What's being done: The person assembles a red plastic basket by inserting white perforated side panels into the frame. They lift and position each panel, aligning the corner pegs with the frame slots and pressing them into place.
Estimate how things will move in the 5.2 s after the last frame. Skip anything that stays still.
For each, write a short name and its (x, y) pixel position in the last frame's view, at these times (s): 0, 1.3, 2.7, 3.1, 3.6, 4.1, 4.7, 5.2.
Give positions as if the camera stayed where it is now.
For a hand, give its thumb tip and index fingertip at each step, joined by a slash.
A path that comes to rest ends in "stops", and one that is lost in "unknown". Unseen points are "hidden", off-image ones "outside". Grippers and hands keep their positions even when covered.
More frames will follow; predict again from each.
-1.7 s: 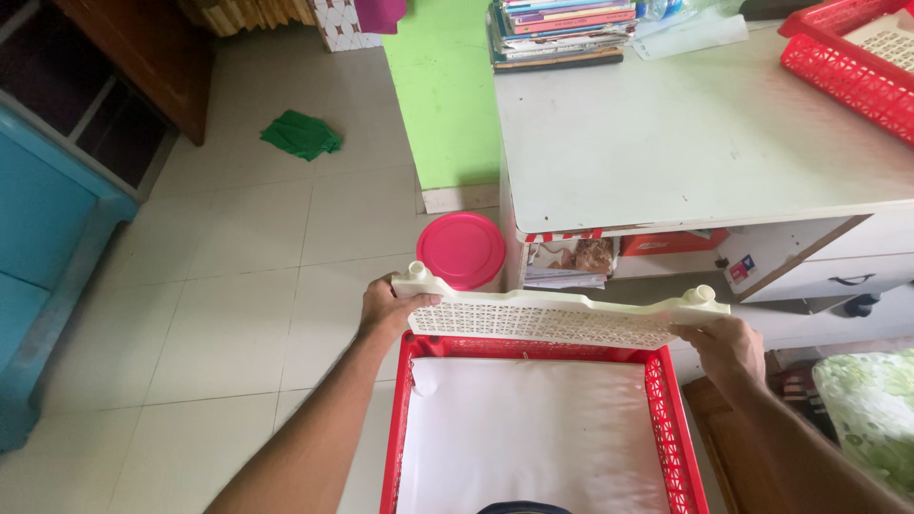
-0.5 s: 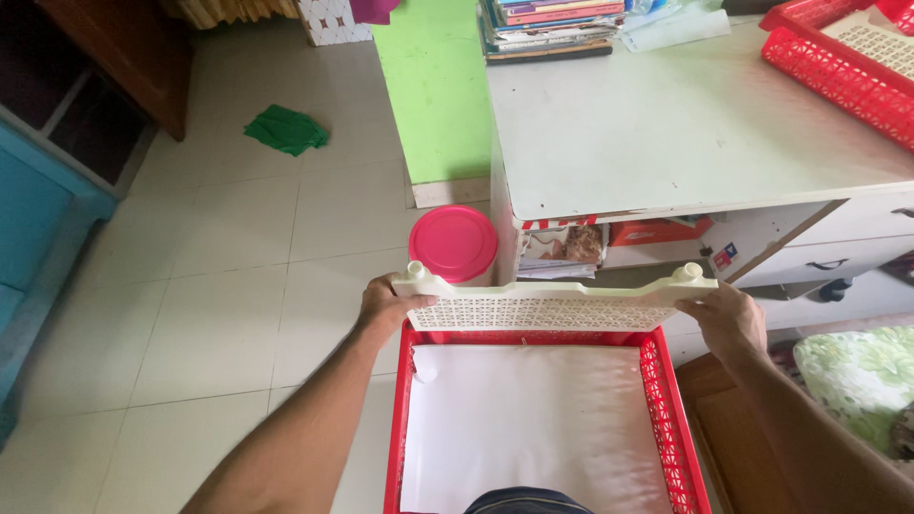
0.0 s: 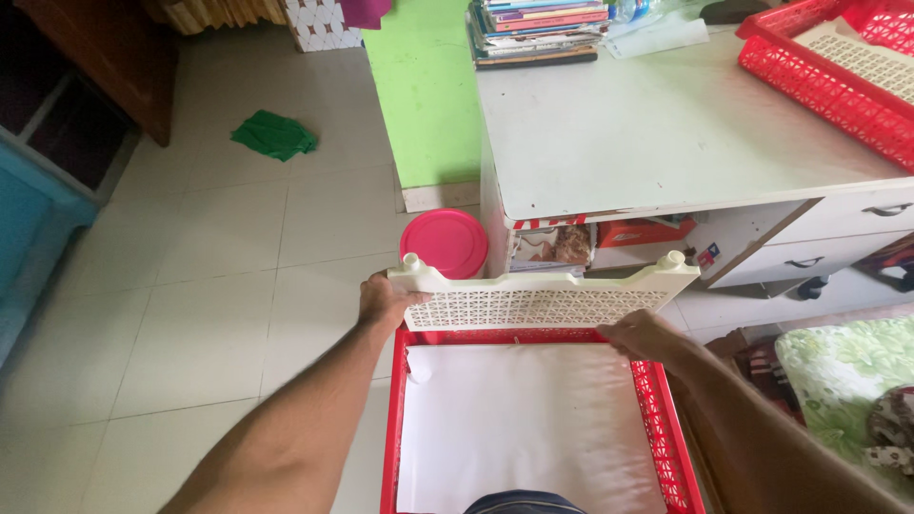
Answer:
white perforated plastic side panel: (540, 304) (546, 306) (548, 310) (549, 320) (544, 317) (522, 300) (509, 302) (552, 314)
left hand: (427, 299)/(414, 281) (431, 340)/(438, 324) (440, 331)/(434, 326) (426, 345)/(438, 336) (436, 338)/(432, 328) (433, 334)/(426, 331) (423, 331)/(424, 320) (428, 390)/(413, 379)
right hand: (598, 329)/(619, 349) (459, 313)/(463, 305) (458, 312)/(458, 302) (448, 317)/(455, 303) (450, 310)/(455, 307) (449, 314)/(453, 315) (477, 348)/(506, 297) (570, 492)/(599, 459)

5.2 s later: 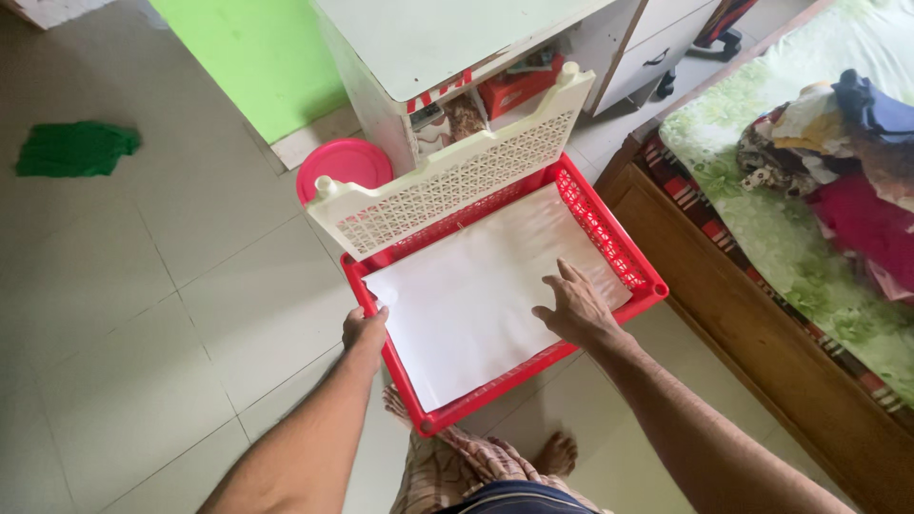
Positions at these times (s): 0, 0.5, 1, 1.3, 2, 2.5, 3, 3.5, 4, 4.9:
white perforated plastic side panel: (454, 181) (454, 181) (454, 181) (454, 181) (457, 169) (463, 169) (467, 168) (462, 175) (454, 163) (452, 213)
left hand: (385, 310)/(367, 310) (417, 343)/(390, 344) (409, 334)/(392, 339) (400, 315)/(378, 320) (354, 266)/(351, 255) (360, 276)/(358, 270) (371, 271)/(366, 262) (369, 258)/(370, 254) (374, 260)/(380, 253) (379, 254)/(377, 250)
right hand: (538, 313)/(547, 278) (595, 314)/(597, 290) (585, 294)/(584, 276) (551, 272)/(549, 254) (383, 204)/(379, 201) (399, 210)/(403, 207) (401, 209)/(391, 196) (372, 227)/(374, 223) (377, 195)/(377, 198) (387, 258)/(387, 246)

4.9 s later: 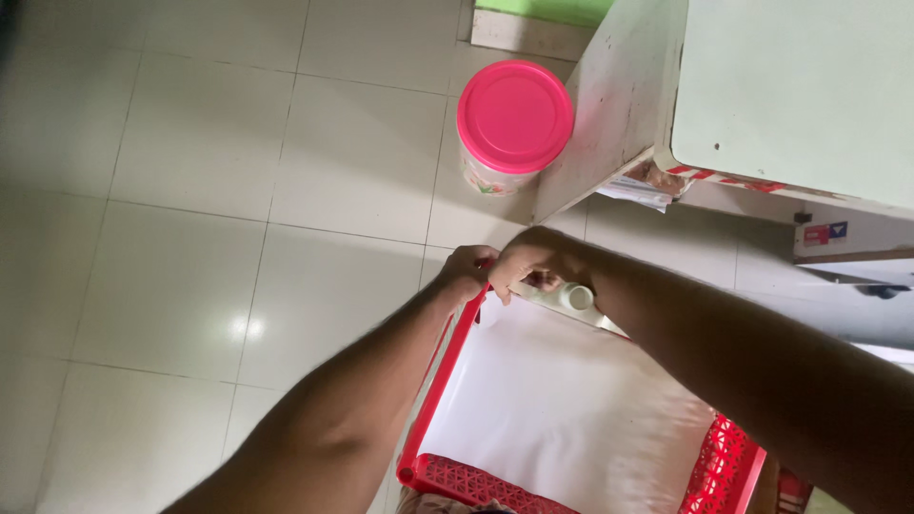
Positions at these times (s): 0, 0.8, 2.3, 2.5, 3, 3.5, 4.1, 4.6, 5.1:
white perforated plastic side panel: (617, 326) (596, 333) (715, 345) (687, 332) (748, 344) (777, 376) (741, 370) (736, 362) (667, 264)
left hand: (503, 275)/(505, 268) (498, 271)/(504, 265) (880, 409)/outside (838, 385)/(831, 374) (870, 402)/(864, 378) (862, 417)/(904, 383) (495, 280)/(481, 242) (466, 291)/(485, 237) (466, 249)/(483, 204)
right hand: (510, 297)/(520, 283) (514, 306)/(526, 296) (736, 355)/(730, 351) (715, 364)/(731, 354) (718, 379)/(731, 340) (801, 319)/(784, 305) (540, 301)/(572, 278) (559, 298)/(567, 294) (673, 199)/(674, 159)

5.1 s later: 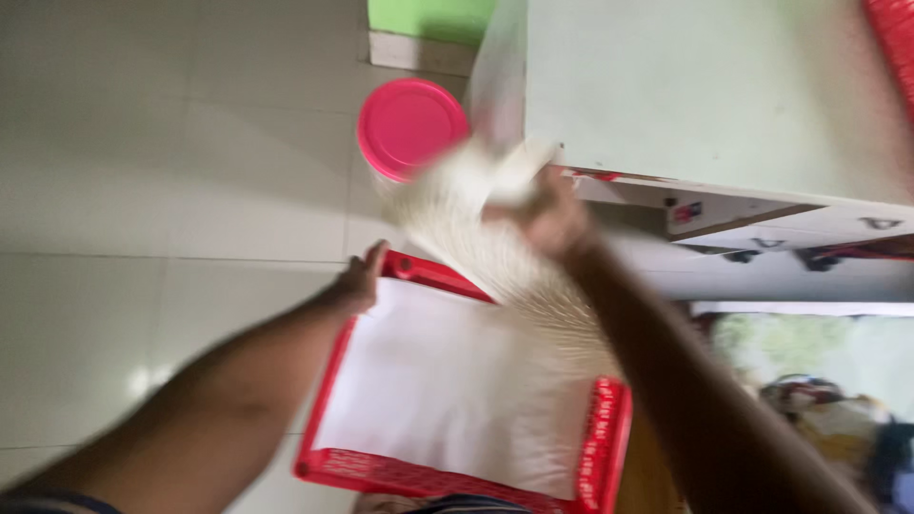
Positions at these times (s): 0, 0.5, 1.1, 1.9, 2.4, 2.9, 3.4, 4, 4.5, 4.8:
white perforated plastic side panel: (500, 257) (582, 274) (583, 327) (557, 334) (554, 333) (543, 336) (538, 337) (527, 333) (534, 320) (536, 283)
left hand: (371, 283)/(381, 239) (432, 275)/(421, 266) (407, 305)/(419, 309) (400, 287)/(405, 292) (415, 286)/(434, 281) (400, 287)/(417, 284) (400, 292)/(399, 273) (392, 281)/(391, 262) (390, 268)/(405, 267) (377, 264)/(385, 256)
right hand: (497, 205)/(490, 173) (677, 208)/(678, 208) (797, 331)/(754, 295) (641, 344)/(626, 339) (617, 349)/(616, 354) (604, 349)/(602, 355) (599, 364)/(593, 367) (591, 358)/(586, 361) (593, 329)/(591, 335) (598, 276)/(592, 284)

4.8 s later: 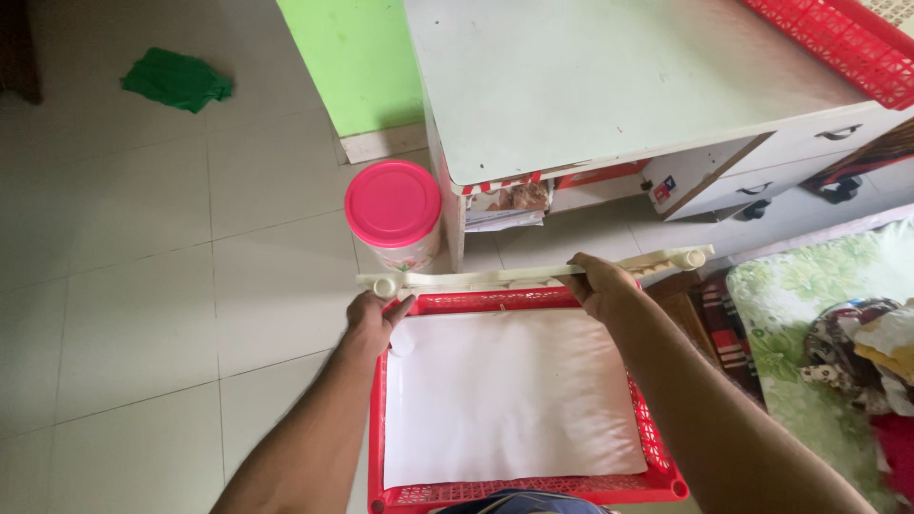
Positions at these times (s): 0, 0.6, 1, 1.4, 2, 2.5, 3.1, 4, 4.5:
white perforated plastic side panel: (521, 276) (525, 275) (529, 279) (533, 284) (524, 286) (538, 284) (523, 286) (521, 267) (525, 268)
left hand: (378, 297)/(384, 289) (413, 301)/(383, 299) (407, 297)/(380, 302) (411, 300)/(394, 314) (407, 305)/(376, 321) (406, 302)/(379, 318) (413, 309)/(389, 297) (501, 328)/(482, 327) (506, 263)/(495, 258)
right hand: (575, 253)/(572, 262) (590, 259)/(572, 278) (620, 307)/(613, 322) (620, 296)/(614, 307) (612, 303)/(606, 311) (441, 315)/(441, 326) (408, 302)/(409, 308) (616, 275)/(623, 309) (640, 168)/(653, 207)

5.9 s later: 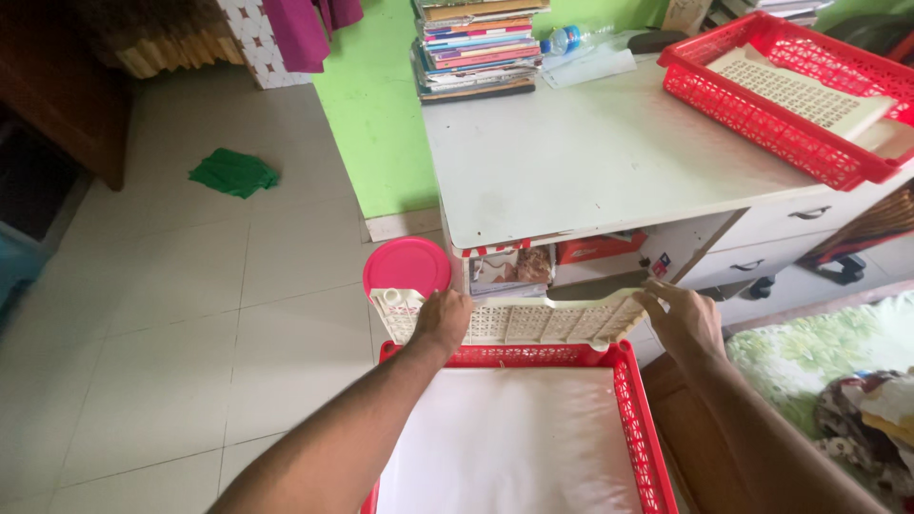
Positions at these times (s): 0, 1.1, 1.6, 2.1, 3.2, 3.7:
white perforated plastic side panel: (511, 320) (523, 349) stops
left hand: (457, 307)/(457, 312) outside outside outside outside outside
right hand: (639, 295)/(647, 282) outside outside outside outside outside

